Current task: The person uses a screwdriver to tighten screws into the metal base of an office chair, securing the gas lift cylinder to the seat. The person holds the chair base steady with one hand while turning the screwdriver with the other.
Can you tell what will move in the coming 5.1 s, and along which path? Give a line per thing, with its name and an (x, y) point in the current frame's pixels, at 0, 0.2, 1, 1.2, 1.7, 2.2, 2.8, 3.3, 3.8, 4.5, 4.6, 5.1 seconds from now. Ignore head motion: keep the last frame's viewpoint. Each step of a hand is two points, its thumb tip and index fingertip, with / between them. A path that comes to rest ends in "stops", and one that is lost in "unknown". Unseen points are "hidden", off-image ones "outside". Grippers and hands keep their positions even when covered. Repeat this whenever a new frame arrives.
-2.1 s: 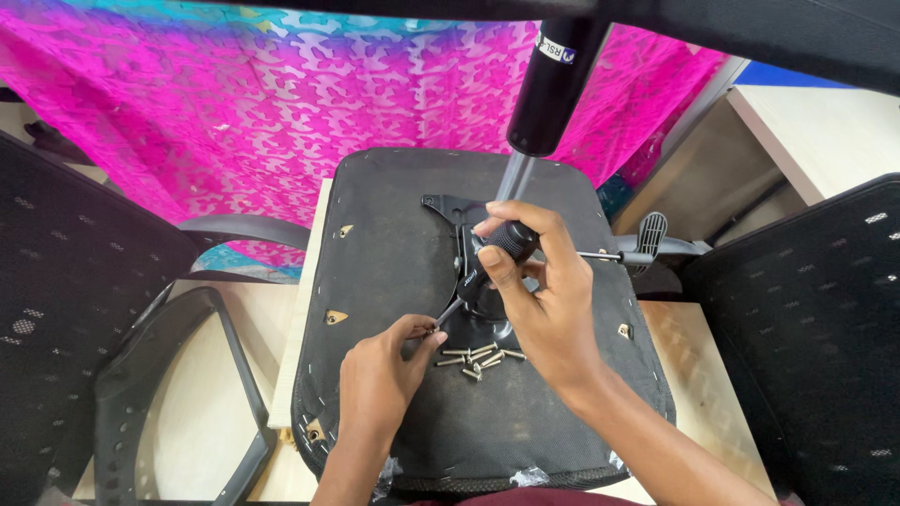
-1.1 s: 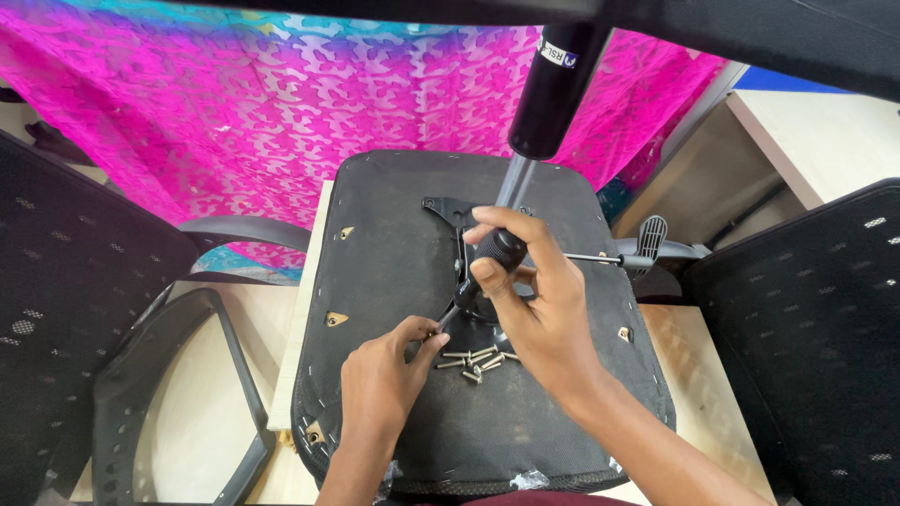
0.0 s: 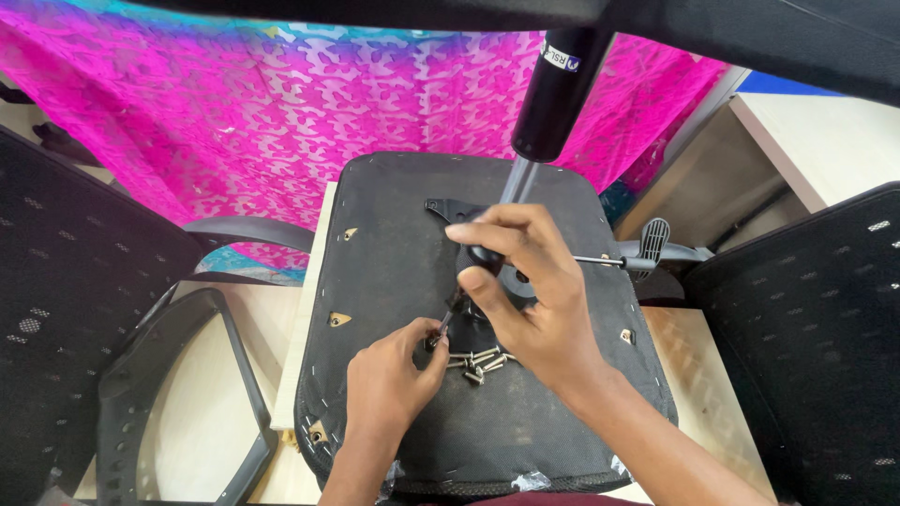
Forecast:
black-handled screwdriver: (467, 282) (462, 284) (460, 279) (461, 281) (450, 280) (461, 281) (470, 285) (447, 276) (460, 279) (454, 279) (451, 279) (468, 284)
right hand: (456, 270)/(455, 228) (454, 269)/(453, 229) (477, 279)/(459, 230) (434, 289)/(439, 236) (466, 280)/(447, 233) (437, 283)/(437, 236) (448, 277)/(449, 233) (458, 272)/(444, 223) (438, 279)/(443, 231) (447, 266)/(440, 218) (459, 262)/(450, 221) (438, 278)/(446, 232)

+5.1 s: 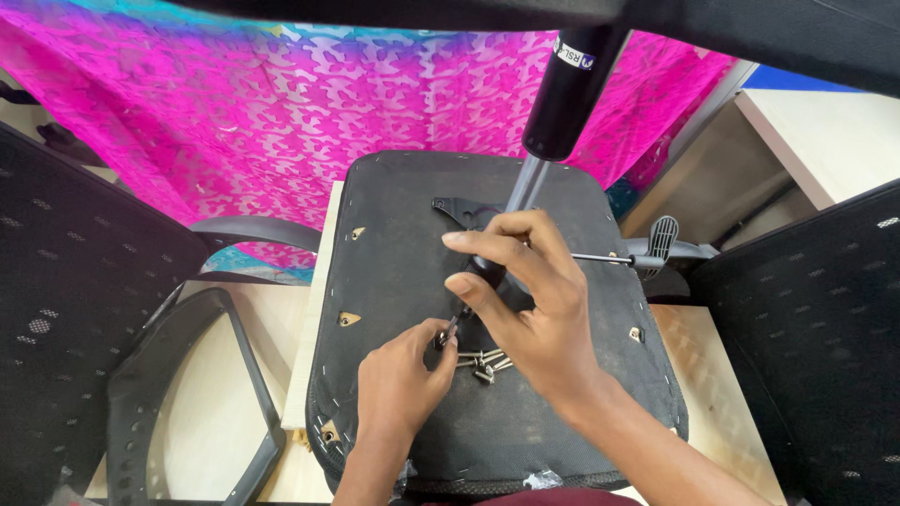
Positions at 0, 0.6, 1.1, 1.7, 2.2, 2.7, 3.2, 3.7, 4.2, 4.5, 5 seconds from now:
black-handled screwdriver: (477, 282) (477, 279) (463, 277) (464, 277) (474, 282) (456, 282) (462, 279) (453, 284) (458, 278) (463, 280) (453, 285)
right hand: (447, 277)/(454, 232) (449, 272)/(458, 230) (478, 265)/(463, 216) (473, 260)/(465, 215) (446, 277)/(456, 225) (461, 269)/(452, 221) (441, 294)/(451, 234) (447, 271)/(441, 231) (456, 281)/(452, 229) (442, 281)/(449, 218) (447, 272)/(442, 231)

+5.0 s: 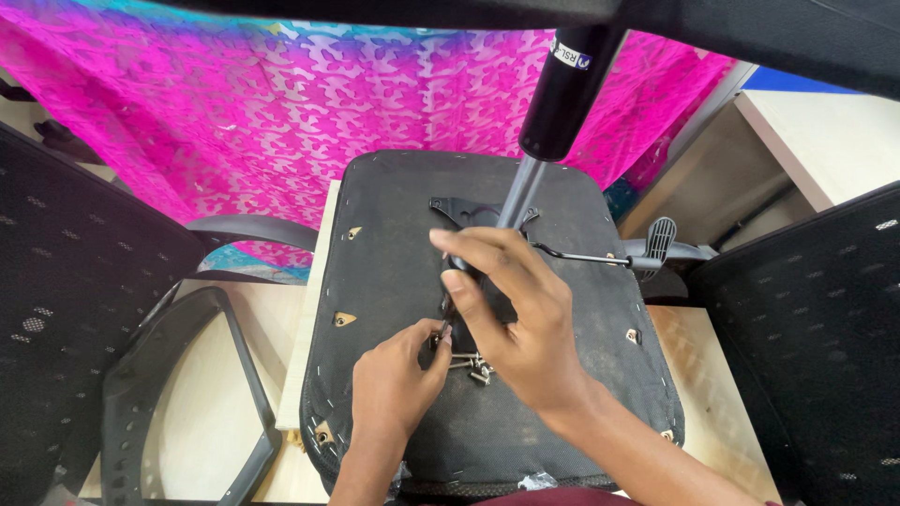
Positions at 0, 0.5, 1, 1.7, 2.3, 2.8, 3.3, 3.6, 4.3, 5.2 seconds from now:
left hand: (446, 341)/(441, 330) (447, 342)/(441, 333) (475, 309)/(427, 272) (475, 304)/(441, 261) (468, 304)/(439, 262) (470, 311)/(432, 280) (466, 315)/(435, 284) (466, 312)/(435, 278) (469, 312)/(430, 264) (467, 315)/(437, 279)
right hand: (445, 273)/(441, 231) (436, 286)/(439, 243) (441, 271)/(440, 236) (448, 269)/(447, 225) (473, 271)/(457, 230) (445, 275)/(441, 228) (437, 281)/(447, 242) (443, 275)/(445, 238) (463, 272)/(453, 236) (445, 277)/(446, 245)

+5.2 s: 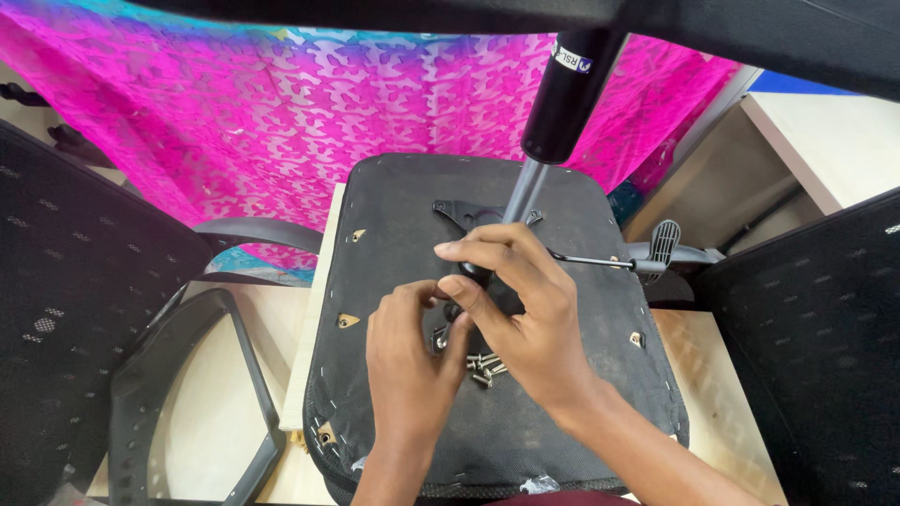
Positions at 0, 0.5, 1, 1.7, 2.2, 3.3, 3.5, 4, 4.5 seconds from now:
left hand: (468, 316)/(439, 280) (465, 309)/(447, 277) (471, 316)/(428, 260) (467, 317)/(424, 263) (466, 320)/(430, 276) (463, 321)/(433, 278) (466, 314)/(428, 261) (468, 318)/(437, 275) (464, 311)/(437, 263)
right hand: (446, 278)/(447, 247) (449, 279)/(445, 239) (455, 275)/(449, 236) (458, 282)/(448, 243) (434, 287)/(441, 248) (439, 286)/(446, 247) (461, 280)/(449, 242) (442, 282)/(441, 247) (464, 276)/(448, 237)

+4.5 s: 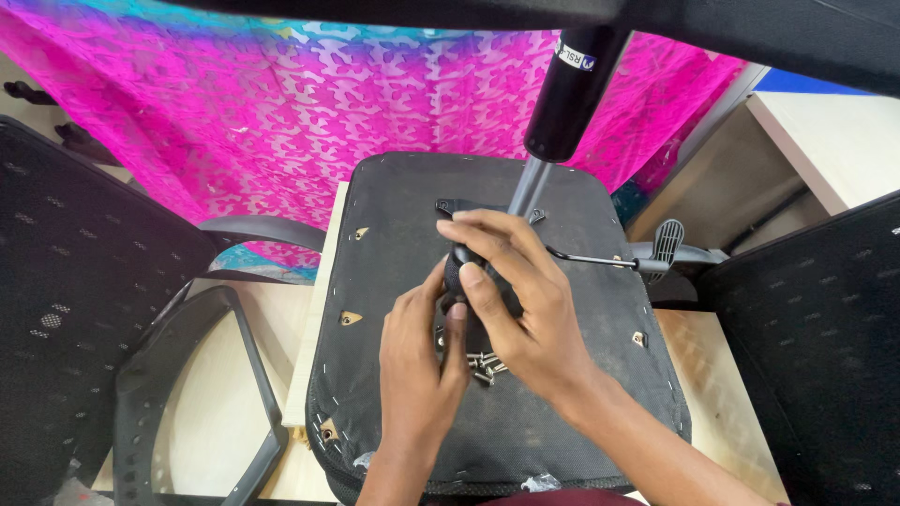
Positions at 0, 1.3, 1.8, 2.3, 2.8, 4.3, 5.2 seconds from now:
left hand: (465, 309)/(438, 260) (467, 318)/(436, 278) (461, 307)/(442, 273) (463, 313)/(428, 264) (461, 319)/(430, 274) (455, 316)/(428, 284) (459, 318)/(434, 289)
right hand: (465, 273)/(449, 234) (443, 279)/(442, 245) (453, 278)/(441, 235) (449, 280)/(436, 243) (434, 292)/(430, 255) (435, 286)/(429, 246) (435, 293)/(437, 254)

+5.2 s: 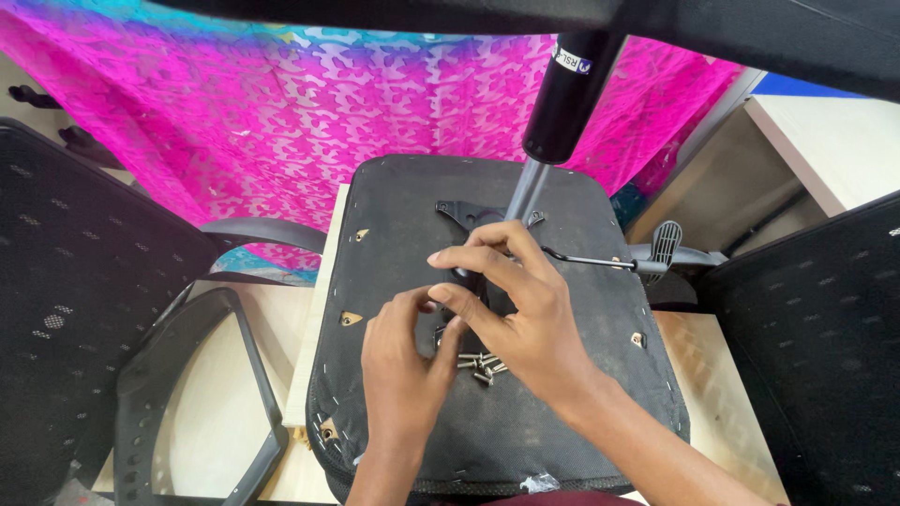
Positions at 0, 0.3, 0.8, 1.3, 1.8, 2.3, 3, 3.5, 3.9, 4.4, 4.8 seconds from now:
left hand: (458, 317)/(434, 289) (461, 318)/(434, 287) (459, 316)/(437, 293) (457, 316)/(437, 289) (463, 317)/(441, 288) (465, 319)/(438, 289) (454, 320)/(431, 295) (455, 317)/(439, 289) (446, 344)/(436, 330) (443, 348)/(432, 342) (444, 345)/(435, 340)
right hand: (435, 292)/(437, 254) (436, 286)/(433, 250) (436, 282)/(436, 243) (458, 289)/(444, 245) (453, 282)/(439, 247) (442, 287)/(441, 246) (423, 297)/(422, 258) (443, 294)/(426, 243) (433, 296)/(427, 253) (425, 285)/(430, 246) (431, 302)/(448, 238)

